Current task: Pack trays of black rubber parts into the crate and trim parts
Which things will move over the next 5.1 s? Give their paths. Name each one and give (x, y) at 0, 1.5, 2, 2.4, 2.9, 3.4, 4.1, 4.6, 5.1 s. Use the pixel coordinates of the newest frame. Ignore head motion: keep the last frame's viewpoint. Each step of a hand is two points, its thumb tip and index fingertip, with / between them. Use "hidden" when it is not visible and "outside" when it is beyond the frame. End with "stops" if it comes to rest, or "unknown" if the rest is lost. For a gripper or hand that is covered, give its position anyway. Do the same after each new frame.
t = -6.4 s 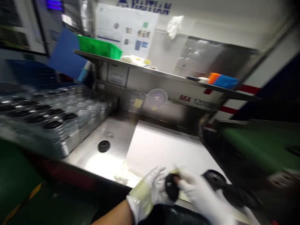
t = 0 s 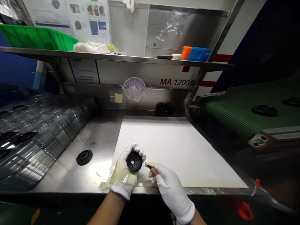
black round rubber part: (134, 162) (130, 161) (132, 161) (134, 165) (132, 167) (130, 169) (133, 166) (132, 169) (132, 170)
slim metal utility knife: (151, 167) (140, 164) (135, 171) (143, 168) (143, 170) (139, 173) (141, 172) stops
left hand: (134, 145)/(136, 146) (127, 145)/(129, 144) (130, 146)/(131, 143) (134, 149)/(136, 144) (133, 153)/(136, 148) (129, 156)/(133, 149) (130, 151)/(133, 148) (130, 154)/(132, 145) (131, 156)/(135, 148)
right hand: (152, 168)/(149, 174) (141, 165)/(140, 171) (140, 170)/(139, 178) (145, 169)/(144, 175) (144, 172)/(143, 179) (142, 174)/(140, 179) (143, 174)/(141, 181) stops

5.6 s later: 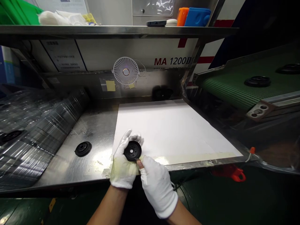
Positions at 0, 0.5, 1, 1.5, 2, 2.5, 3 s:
black round rubber part: (133, 151) (133, 152) (133, 153) (132, 151) (136, 157) (143, 165) (141, 166)
slim metal utility knife: (138, 160) (140, 160) (138, 164) (155, 162) (179, 151) (173, 145) (187, 143)
left hand: (128, 140)/(129, 132) (130, 140)/(132, 133) (130, 138)/(133, 136) (126, 137)/(130, 133) (129, 140)/(136, 134) (140, 147)/(146, 141) (135, 148)/(144, 142)
right hand: (142, 160)/(141, 167) (143, 160)/(142, 167) (144, 163)/(142, 171) (146, 159)/(150, 164) (179, 154)/(173, 146) (165, 147)/(161, 150) (185, 145)/(186, 135)

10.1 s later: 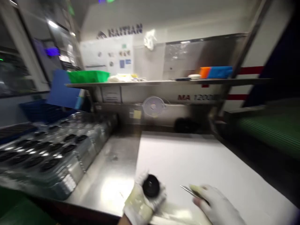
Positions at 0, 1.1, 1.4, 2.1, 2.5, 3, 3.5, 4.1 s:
black round rubber part: (151, 186) (161, 189) (162, 188) (164, 188) (161, 184) (163, 186) stops
slim metal utility knife: hidden (175, 190) (174, 188) (172, 190) (166, 197) (172, 191) stops
left hand: (149, 171)/(152, 176) (160, 170)/(161, 168) unknown

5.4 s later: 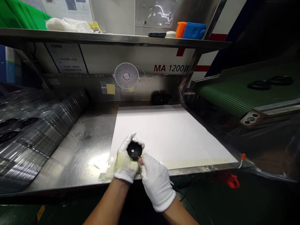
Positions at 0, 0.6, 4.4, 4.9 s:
black round rubber part: (134, 150) (134, 150) (140, 153) (137, 157)
slim metal utility knife: (139, 158) (138, 159) (178, 155) (178, 155)
left hand: (132, 137)/(134, 134) (132, 138)/(132, 133) (140, 139)/(142, 136) (134, 139)/(140, 137)

